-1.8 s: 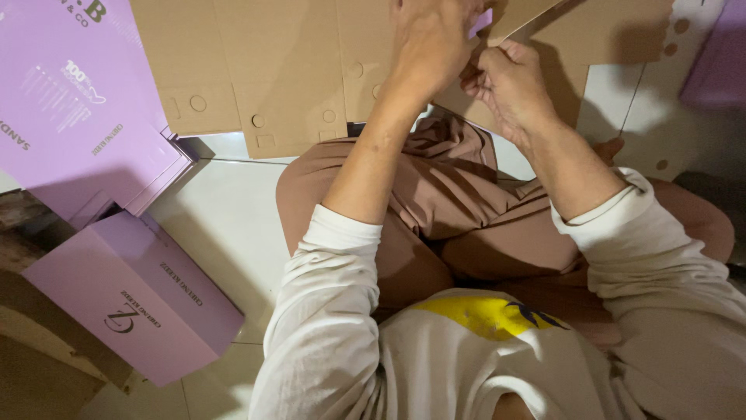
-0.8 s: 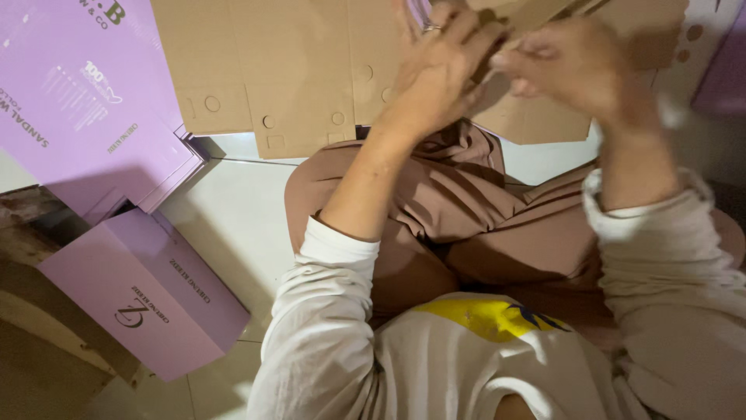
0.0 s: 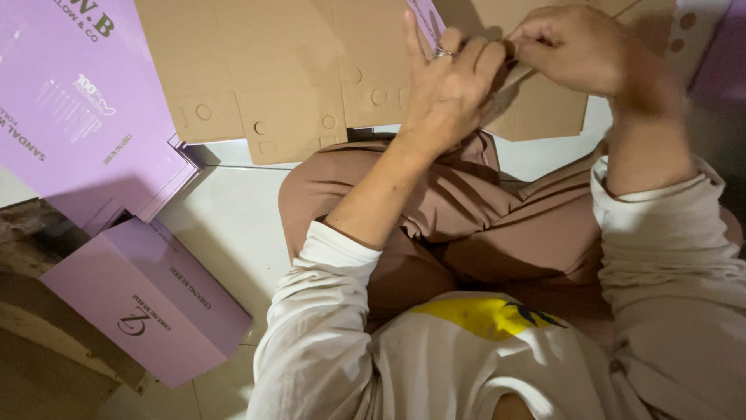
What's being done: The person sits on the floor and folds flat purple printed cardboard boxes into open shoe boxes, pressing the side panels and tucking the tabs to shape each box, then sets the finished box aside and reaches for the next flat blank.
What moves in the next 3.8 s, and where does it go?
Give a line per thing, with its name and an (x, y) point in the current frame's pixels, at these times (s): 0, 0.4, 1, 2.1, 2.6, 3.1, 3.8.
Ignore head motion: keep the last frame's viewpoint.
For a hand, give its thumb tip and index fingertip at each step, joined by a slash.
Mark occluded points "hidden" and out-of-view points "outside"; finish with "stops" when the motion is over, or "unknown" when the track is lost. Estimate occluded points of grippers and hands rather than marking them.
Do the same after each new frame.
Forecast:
purple cardboard shoe box with brown interior: (501, 21) (505, 18) (510, 10) (507, 14) (511, 9) outside outside
left hand: (503, 83)/(499, 53) (493, 77)/(502, 78) (487, 80)/(497, 80) (482, 98)/(491, 96) (482, 84)/(488, 86) (471, 70)/(469, 59) (449, 37)/(457, 21)
right hand: (516, 49)/(512, 49) (516, 75)/(513, 68) (510, 71)/(510, 61) (504, 96)/(505, 84) (503, 78)/(508, 69) (502, 70)/(500, 53) (509, 45)/(513, 14)

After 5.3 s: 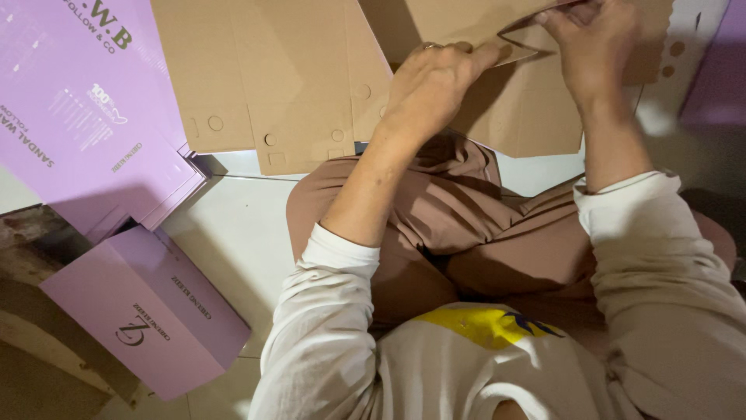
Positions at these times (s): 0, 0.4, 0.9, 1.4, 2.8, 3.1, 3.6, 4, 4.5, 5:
purple cardboard shoe box with brown interior: (478, 21) (472, 17) (466, 15) (483, 19) (490, 36) (492, 39) (492, 41) (493, 40) (441, 26) (439, 11)
left hand: (458, 69)/(496, 40) (469, 57)/(486, 36) (484, 27)/outside (461, 24)/(466, 18) (463, 38)/(463, 41) (466, 39)/(464, 41) (473, 52)/(483, 39) (480, 58)/(491, 34) (475, 24)/(477, 12) (482, 28)/(481, 26)
right hand: (542, 16)/outside (542, 14)/(539, 7) (530, 41)/(498, 17) (507, 39)/(511, 35) (494, 66)/(492, 69) (489, 67)/(489, 69) (490, 70)/(486, 66) (489, 70)/(491, 61) (505, 33)/(500, 32) (494, 24)/(510, 29)

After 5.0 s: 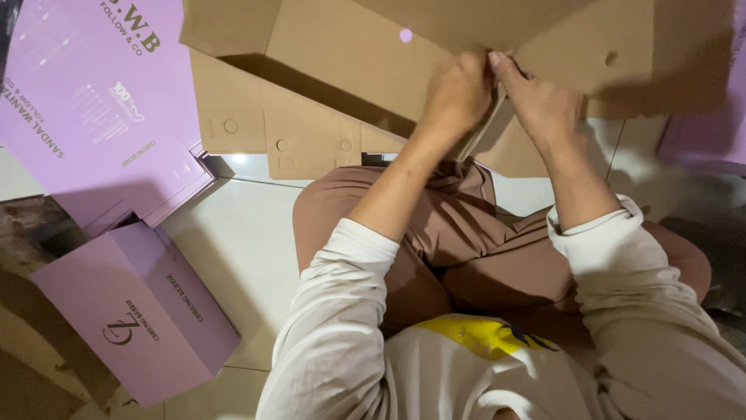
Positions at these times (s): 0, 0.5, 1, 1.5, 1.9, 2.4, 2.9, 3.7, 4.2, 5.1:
purple cardboard shoe box with brown interior: (449, 47) (447, 53) (446, 50) (445, 57) (444, 56) (437, 48) (451, 57) (490, 30) (541, 37) (556, 43)
left hand: (486, 64)/(485, 62) (496, 77)/(493, 72) (484, 76)/(483, 72) (491, 78)/(487, 74) (508, 97)/(497, 90) (507, 74)/(494, 64) (301, 61)/(264, 47) (394, 58)/(384, 42) (489, 80)/(462, 68) (503, 104)/(505, 12)
right hand: (498, 61)/(511, 67) (511, 65)/(500, 81) (512, 66)/(499, 77) (510, 69)/(500, 87) (508, 64)/(503, 95) (541, 48)/(537, 53) (590, 48)/(586, 57) (447, 140)/(465, 54) (473, 133)/(493, 95) (600, 101)/(611, 95)

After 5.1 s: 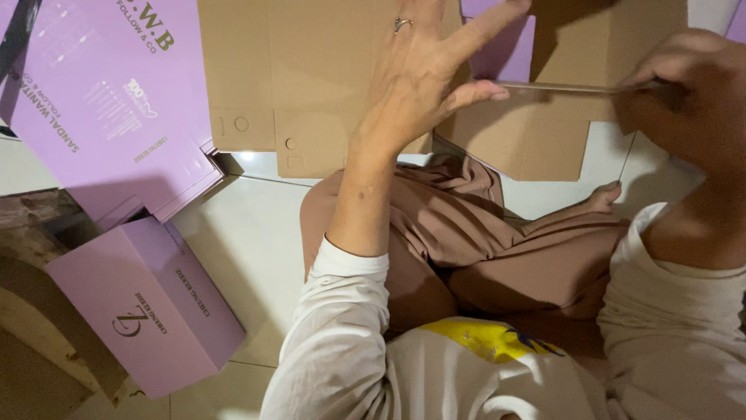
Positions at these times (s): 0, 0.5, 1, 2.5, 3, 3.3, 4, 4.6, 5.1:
purple cardboard shoe box with brown interior: (571, 35) (557, 24) (559, 39) (595, 43) (605, 58) (604, 56) (634, 60) (616, 63) (604, 51)
left hand: (513, 99)/(518, 1) (487, 32)/(464, 3) (504, 48)/(487, 19) (491, 30)/(482, 27) (538, 93)/(566, 50) (538, 82)/(560, 35) (537, 76)/(522, 60) (505, 62)/(478, 35) (518, 49)/(510, 7)
right hand: (616, 97)/(627, 91) (624, 89)/(640, 20) (584, 117)/(593, 48) (652, 74)/(632, 85) (582, 91)/(595, 75) (571, 76)/(575, 59) (586, 81)/(589, 69) (533, 66)/(538, 45) (515, 73)/(518, 73)

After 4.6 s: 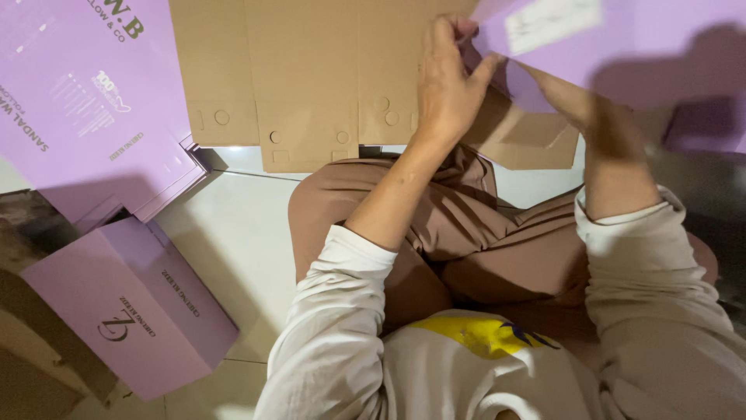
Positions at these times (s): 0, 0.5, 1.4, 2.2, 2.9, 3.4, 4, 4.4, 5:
purple cardboard shoe box with brown interior: (606, 52) (595, 40) (584, 66) (596, 61) (594, 66) (595, 82) (595, 73) (596, 72) (604, 69)
left hand: (495, 52)/(467, 25) (508, 39)/outside (489, 47)/(456, 26) (492, 61)/(480, 81) (516, 89)/(484, 95) (491, 79)/(486, 87) (497, 78)/(498, 81) (499, 74)/(496, 80) (495, 70)/(494, 78)
right hand: (523, 55)/(528, 33) (505, 63)/(508, 63) (519, 41)/(515, 51) (516, 50)/(514, 55) (524, 46)/(519, 55) (526, 55)/(526, 67) (521, 59)/(516, 66) (521, 56)/(517, 59) (510, 63)/(528, 48)

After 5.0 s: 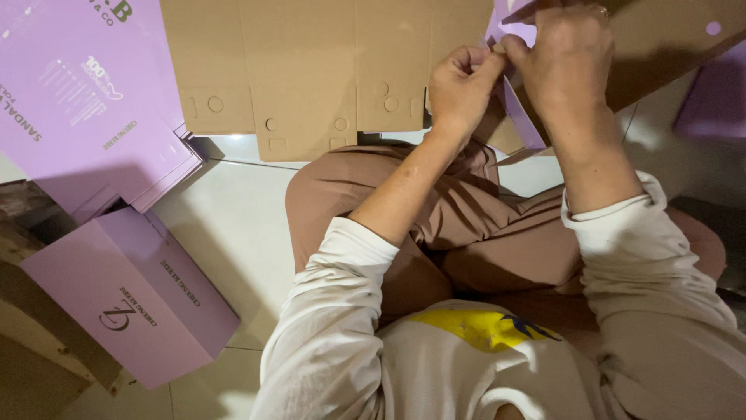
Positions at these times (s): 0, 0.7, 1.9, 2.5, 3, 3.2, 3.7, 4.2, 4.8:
purple cardboard shoe box with brown interior: (612, 52) (606, 63) (607, 87) (606, 87) (605, 90) (607, 86) (605, 96) stops
left hand: (497, 55)/(497, 64) (509, 64)/(500, 68) (504, 59)/(506, 75) (513, 55)/(503, 77) (515, 56)/(500, 77) (515, 57)/(502, 74) stops
right hand: (513, 47)/(533, 31) (540, 44)/(555, 39) (544, 42)/(531, 43) (529, 57)/(532, 53) (516, 53)/(519, 50) (523, 53)/(527, 48) (527, 50)/(531, 40) (533, 58)/(532, 61) (542, 67)/(547, 62)

